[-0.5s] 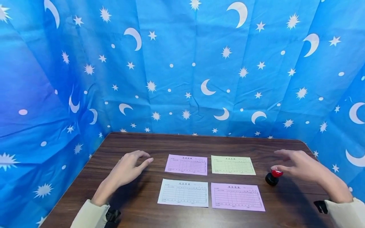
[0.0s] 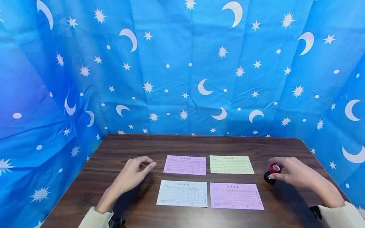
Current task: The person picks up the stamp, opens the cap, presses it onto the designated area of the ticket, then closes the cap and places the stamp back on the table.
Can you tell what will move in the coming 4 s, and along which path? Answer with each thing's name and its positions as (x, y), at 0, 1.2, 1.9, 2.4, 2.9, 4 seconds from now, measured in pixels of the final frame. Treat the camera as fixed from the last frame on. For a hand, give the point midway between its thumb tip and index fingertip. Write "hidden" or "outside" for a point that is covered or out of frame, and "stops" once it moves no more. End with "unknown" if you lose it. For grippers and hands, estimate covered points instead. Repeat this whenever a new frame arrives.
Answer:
red and black stamp: (273, 173) (259, 168) (235, 165) (222, 167) (218, 166) (218, 169)
round black stamp cap: (269, 180) (251, 171) (224, 166) (210, 167) (205, 166) (204, 168)
left hand: (149, 163) (170, 164) (184, 163) (194, 163) (199, 164) (200, 167)
right hand: (258, 169) (250, 166) (229, 164) (218, 165) (213, 165) (213, 167)

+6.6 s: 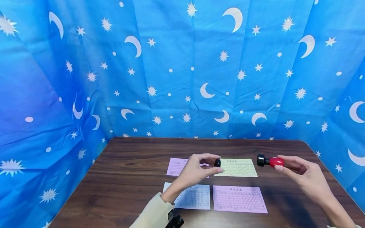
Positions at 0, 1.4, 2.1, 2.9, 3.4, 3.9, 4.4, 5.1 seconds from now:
red and black stamp: (270, 161) (311, 168) (326, 171) (324, 172) (323, 172) (322, 172) (320, 171) (304, 169)
round black stamp cap: (217, 163) (259, 170) (267, 176) (271, 178) stops
left hand: (213, 163) (255, 171) (263, 177) (266, 180) (267, 181) (267, 178) (251, 174) (219, 168)
right hand: (268, 160) (308, 166) (323, 166) (321, 166) unknown

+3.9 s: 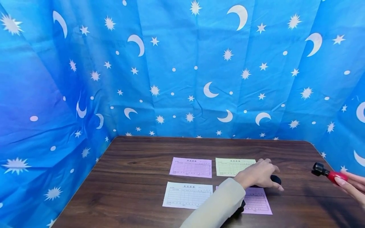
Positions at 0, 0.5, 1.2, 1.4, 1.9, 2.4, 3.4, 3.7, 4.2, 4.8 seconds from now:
red and black stamp: (329, 174) (326, 173) (310, 170) (302, 171) (287, 170) (277, 171) (250, 171) (243, 167) (232, 161) (219, 157)
left hand: (271, 179) (255, 175) (223, 168) (214, 166) (200, 165) (187, 165) (174, 166) (174, 166) unknown
right hand: (329, 170) (325, 170) (306, 167) (298, 168) (283, 167) (272, 167) (246, 166) (238, 164) (227, 154) (211, 151)

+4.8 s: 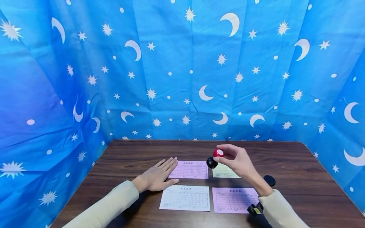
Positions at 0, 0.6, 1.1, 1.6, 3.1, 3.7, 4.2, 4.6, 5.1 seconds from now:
red and black stamp: (215, 158) (206, 158) (203, 163) (203, 168) stops
right hand: (207, 152) (196, 152) (192, 158) (192, 163) (191, 165) (191, 165) (191, 167) stops

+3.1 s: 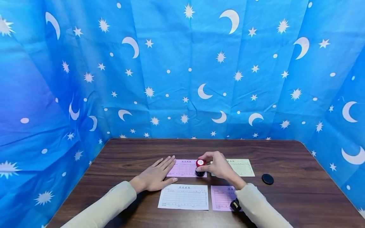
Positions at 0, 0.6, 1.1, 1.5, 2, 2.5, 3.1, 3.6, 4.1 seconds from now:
red and black stamp: (200, 167) (200, 167) (201, 168) (200, 168) (200, 168) (200, 168) (199, 169) (211, 160) (229, 158)
right hand: (189, 164) (189, 164) (190, 166) (190, 166) (192, 167) (191, 167) (191, 164) (202, 157) (220, 154)

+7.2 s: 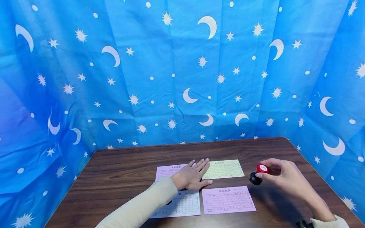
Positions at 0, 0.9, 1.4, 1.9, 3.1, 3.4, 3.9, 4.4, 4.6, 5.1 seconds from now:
red and black stamp: (259, 174) (242, 164) (238, 166) stops
right hand: (247, 169) (230, 161) (227, 161) (227, 163) stops

